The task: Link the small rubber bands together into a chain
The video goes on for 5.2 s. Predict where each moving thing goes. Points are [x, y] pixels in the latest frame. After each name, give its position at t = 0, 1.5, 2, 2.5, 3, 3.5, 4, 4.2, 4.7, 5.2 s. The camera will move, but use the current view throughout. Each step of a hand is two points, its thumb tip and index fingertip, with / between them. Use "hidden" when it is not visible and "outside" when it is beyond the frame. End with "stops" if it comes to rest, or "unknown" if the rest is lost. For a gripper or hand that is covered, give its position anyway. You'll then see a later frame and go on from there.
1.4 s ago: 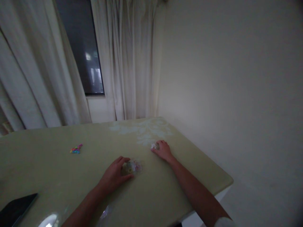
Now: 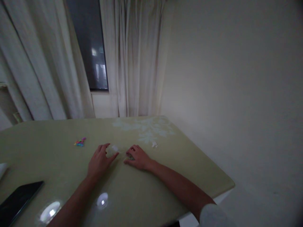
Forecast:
small clear plastic box: [113, 150] [124, 154] stops
pile of small multicolored rubber bands: [131, 157] [137, 163] [137, 163] [136, 160] [138, 160] [133, 163] [135, 165] stops
left hand: [116, 151]/[110, 144] [104, 187]/[108, 179] [101, 165]/[102, 162] [93, 149]/[94, 148] [106, 169]/[105, 170] [126, 167]/[127, 165] [128, 162]/[128, 165] [126, 163]/[128, 163] [125, 165]/[127, 166] [127, 177]/[128, 178]
right hand: [124, 164]/[127, 155] [137, 159]/[135, 152] [134, 174]/[133, 159] [136, 162]/[134, 159] [137, 169]/[138, 155] [131, 166]/[128, 163] [135, 158]/[133, 158] [136, 157]/[134, 157] [138, 157]/[138, 157] [139, 161]/[139, 160]

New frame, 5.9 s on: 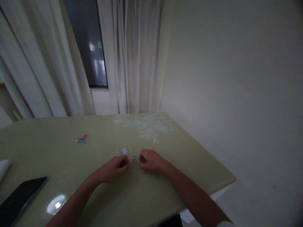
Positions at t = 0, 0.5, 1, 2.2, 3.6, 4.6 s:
bunch of yellow rubber bands: hidden [134, 154] [132, 154] [134, 156] [126, 156] [123, 149]
left hand: [129, 166]/[126, 169] [132, 156]/[134, 157] [131, 154]/[132, 154] [132, 157]/[133, 156] [127, 155]/[128, 156] [123, 148]/[121, 148]
right hand: [140, 163]/[140, 162] [136, 155]/[136, 157] [136, 155]/[136, 155] [134, 155]/[135, 157] [133, 158]/[134, 159] [119, 183]/[119, 178]

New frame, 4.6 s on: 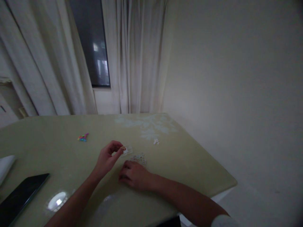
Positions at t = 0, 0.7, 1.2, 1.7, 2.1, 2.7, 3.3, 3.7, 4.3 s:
bunch of yellow rubber bands: [124, 148] [131, 156] [126, 151] [125, 150] [129, 155] [129, 154] [127, 150] [130, 152] [132, 154]
left hand: [124, 148]/[122, 148] [131, 155]/[129, 155] [127, 151]/[126, 152] [126, 150]/[127, 149] [130, 154]/[130, 153] [130, 154]/[130, 153] [127, 150]/[125, 151] [129, 153]/[131, 152] [130, 155]/[133, 154]
right hand: [119, 183]/[120, 178] [133, 153]/[134, 156] [129, 165]/[129, 163] [132, 163]/[132, 161] [134, 153]/[136, 155] [136, 150]/[137, 152] [131, 160]/[130, 160] [135, 150]/[135, 152] [134, 149]/[135, 152]

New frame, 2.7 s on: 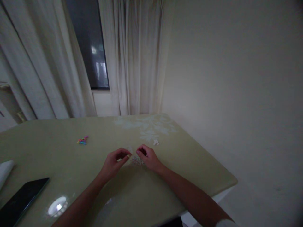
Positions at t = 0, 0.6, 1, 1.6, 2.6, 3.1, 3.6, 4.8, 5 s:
bunch of yellow rubber bands: [129, 156] [127, 152] [130, 154] [132, 155] [131, 153] [131, 153] [132, 155] [136, 151] [136, 149]
left hand: [130, 155]/[130, 155] [127, 152]/[125, 153] [129, 154]/[131, 154] [130, 156]/[133, 156] [132, 153]/[131, 153] [134, 153]/[131, 154] [135, 154]/[131, 156] [125, 154]/[123, 143] [125, 157]/[124, 146]
right hand: [136, 151]/[137, 153] [131, 162]/[130, 162] [135, 151]/[135, 154] [134, 150]/[135, 154] [132, 155]/[132, 155] [132, 156]/[132, 153] [135, 157]/[135, 157] [136, 151]/[138, 153] [136, 150]/[137, 151]

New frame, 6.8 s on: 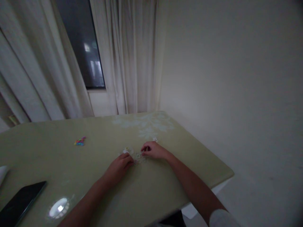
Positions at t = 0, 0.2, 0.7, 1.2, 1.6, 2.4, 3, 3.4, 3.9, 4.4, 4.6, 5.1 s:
bunch of blue rubber bands: hidden hidden hidden hidden [134, 154] [133, 154] [132, 152] [132, 153] [133, 154] [133, 154] [129, 151] [126, 150]
left hand: [132, 162]/[135, 164] [133, 161]/[134, 164] [131, 161]/[134, 164] [129, 161]/[130, 164] [131, 154]/[132, 156] [131, 154]/[134, 151] [130, 154]/[132, 152] [131, 154]/[132, 154] [132, 156]/[134, 153] [132, 155]/[133, 155] [129, 152]/[129, 152] [125, 150]/[126, 149]
right hand: [142, 154]/[141, 152] [146, 151]/[145, 149] [143, 153]/[142, 152] [142, 150]/[141, 150] [135, 153]/[136, 153] [134, 154]/[135, 154] [144, 160]/[142, 159] [142, 157]/[141, 156] [134, 155]/[135, 155] [132, 154]/[133, 154] [133, 158]/[132, 155] [134, 170]/[134, 167]

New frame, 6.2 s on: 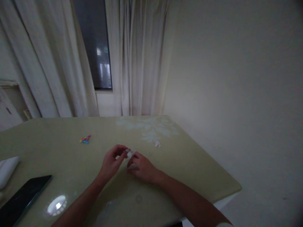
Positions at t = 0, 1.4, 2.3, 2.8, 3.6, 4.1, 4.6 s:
left hand: [126, 151]/[127, 150] [131, 157]/[132, 154] [128, 153]/[129, 151] [127, 153]/[130, 150] [124, 151]/[126, 150] [126, 153]/[128, 153] [129, 156]/[132, 156]
right hand: [127, 173]/[128, 168] [136, 163]/[137, 160] [133, 163]/[131, 163] [128, 165]/[128, 164] [144, 162]/[144, 161] [141, 162]/[139, 162] [141, 156]/[140, 156]

